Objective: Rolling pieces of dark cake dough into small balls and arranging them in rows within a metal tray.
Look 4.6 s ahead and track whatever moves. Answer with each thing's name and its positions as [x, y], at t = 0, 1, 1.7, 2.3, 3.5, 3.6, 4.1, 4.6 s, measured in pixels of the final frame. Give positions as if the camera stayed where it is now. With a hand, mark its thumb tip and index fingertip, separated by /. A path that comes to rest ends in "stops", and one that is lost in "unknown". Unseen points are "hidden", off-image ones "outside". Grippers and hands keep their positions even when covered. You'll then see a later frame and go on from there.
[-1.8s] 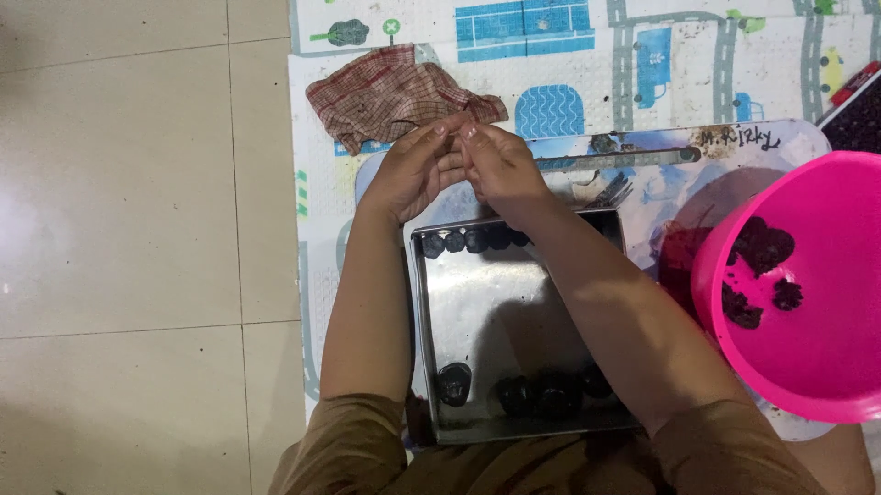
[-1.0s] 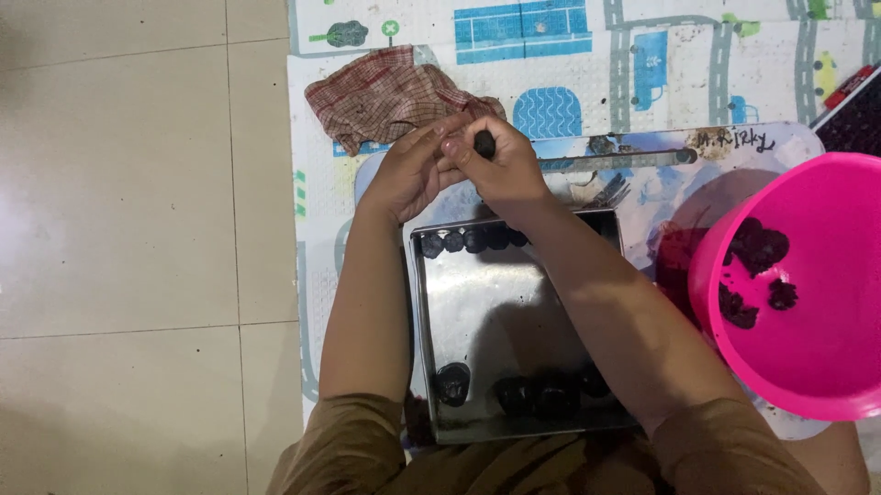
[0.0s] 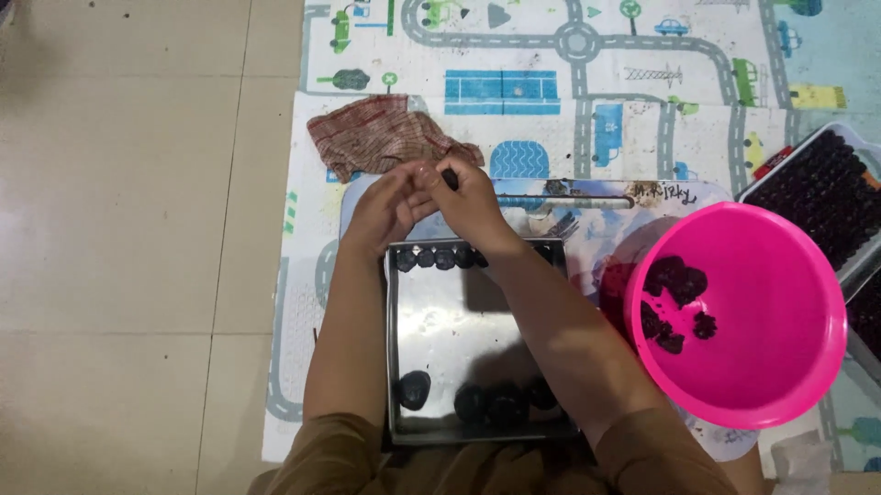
left hand: [407, 169]/[424, 161] [449, 199]/[444, 158] [447, 193]/[452, 193] [429, 176]/[426, 192] [435, 171]/[437, 164] [438, 172]/[439, 166] [434, 172]/[434, 179] [433, 167]/[438, 173]
right hand: [430, 166]/[430, 184] [427, 157]/[413, 173] [422, 166]/[430, 158] [441, 165]/[440, 158] [442, 176]/[436, 148] [436, 177]/[433, 148] [435, 190]/[429, 162] [434, 185]/[427, 155]

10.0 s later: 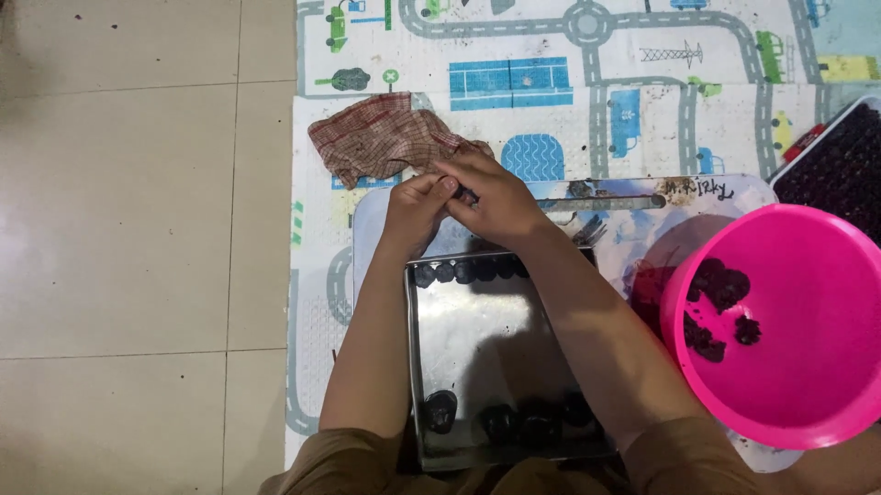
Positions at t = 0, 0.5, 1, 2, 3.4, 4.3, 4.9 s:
left hand: [453, 177]/[458, 182] [450, 176]/[450, 181] [460, 181]/[455, 180] [439, 169]/[440, 155] [445, 173]/[445, 158] stops
right hand: [450, 200]/[436, 164] [446, 199]/[438, 151] [451, 199]/[439, 145] [461, 168]/[448, 150] [455, 170]/[451, 151] [464, 160]/[458, 152] [465, 166]/[460, 158]

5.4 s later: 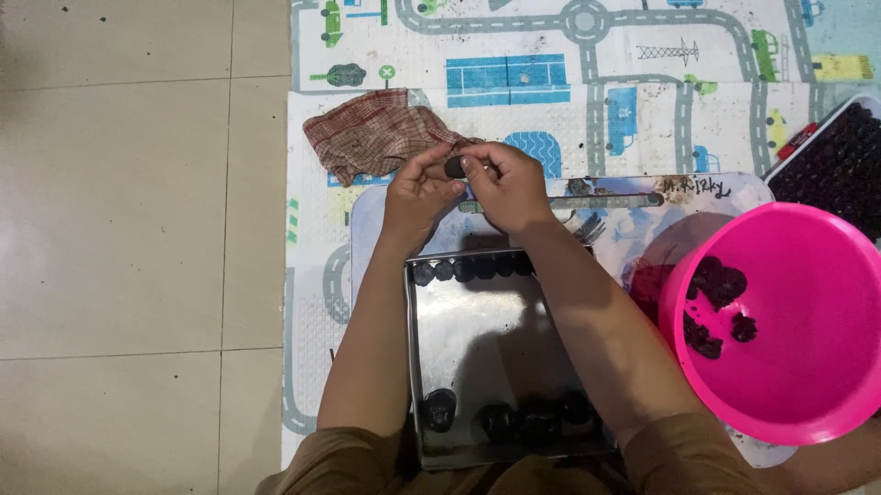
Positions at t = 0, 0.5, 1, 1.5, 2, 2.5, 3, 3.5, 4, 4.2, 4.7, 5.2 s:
left hand: [465, 185]/[447, 150] [456, 179]/[448, 158] [440, 168]/[439, 151] [444, 168]/[438, 148] [439, 165]/[443, 155] [445, 173]/[445, 163] [451, 174]/[447, 159] [447, 172]/[447, 164] [455, 174]/[449, 157] [453, 173]/[453, 165] [449, 173]/[450, 167] [446, 169]/[448, 172]
right hand: [470, 162]/[464, 154] [467, 167]/[462, 163] [456, 176]/[460, 166] [458, 173]/[456, 152] [458, 173]/[448, 152] [459, 174]/[452, 156] [466, 170]/[461, 155] [455, 169]/[452, 158] [465, 160]/[464, 152] [464, 164]/[461, 158] stops

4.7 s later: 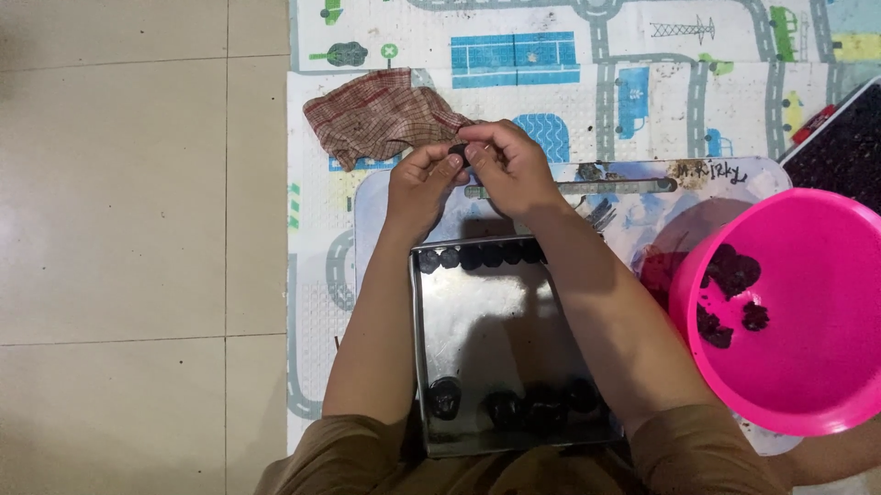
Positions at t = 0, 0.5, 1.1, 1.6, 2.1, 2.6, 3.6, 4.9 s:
left hand: [455, 158]/[456, 151] [452, 154]/[454, 157] [446, 151]/[450, 143] [448, 153]/[450, 147] [453, 152]/[450, 141] [444, 152]/[451, 161] [447, 155]/[451, 169] [448, 155]/[463, 158]
right hand: [469, 148]/[463, 135] [468, 154]/[462, 140] [477, 147]/[470, 132] [468, 153]/[461, 142] [470, 152]/[466, 131] [457, 177]/[453, 138] [450, 174]/[452, 151] [461, 154]/[471, 127]

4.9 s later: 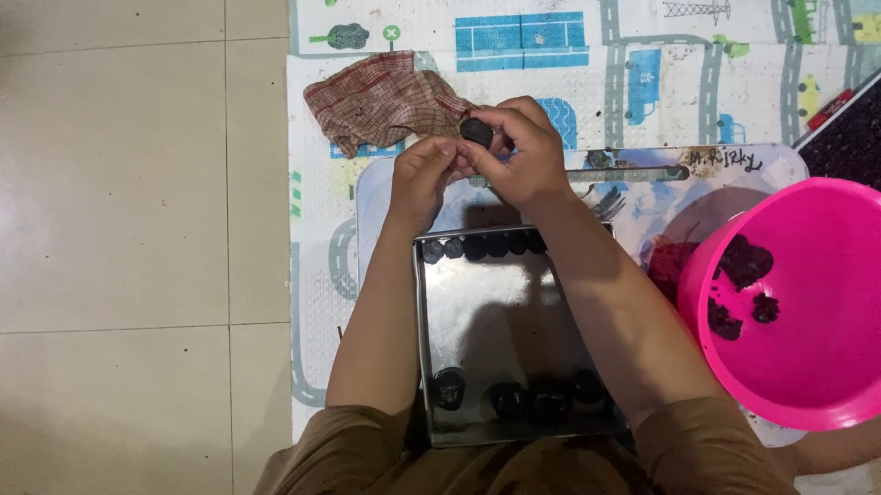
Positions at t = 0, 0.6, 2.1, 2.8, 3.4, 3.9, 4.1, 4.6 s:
small piece of dark cake dough: [476, 132] [470, 138] hidden [480, 164] [470, 147] [469, 139] stops
left hand: [451, 142]/[465, 145] [452, 145]/[462, 149] [469, 159]/[470, 170] [470, 158]/[476, 163] [458, 142]/[467, 145] [457, 142]/[466, 127] stops
right hand: [464, 141]/[475, 112] [460, 146]/[459, 126] [457, 177]/[446, 138] [463, 176]/[449, 136] [461, 176]/[454, 127] [474, 148]/[463, 122] [475, 142]/[465, 119] [471, 148]/[462, 126]

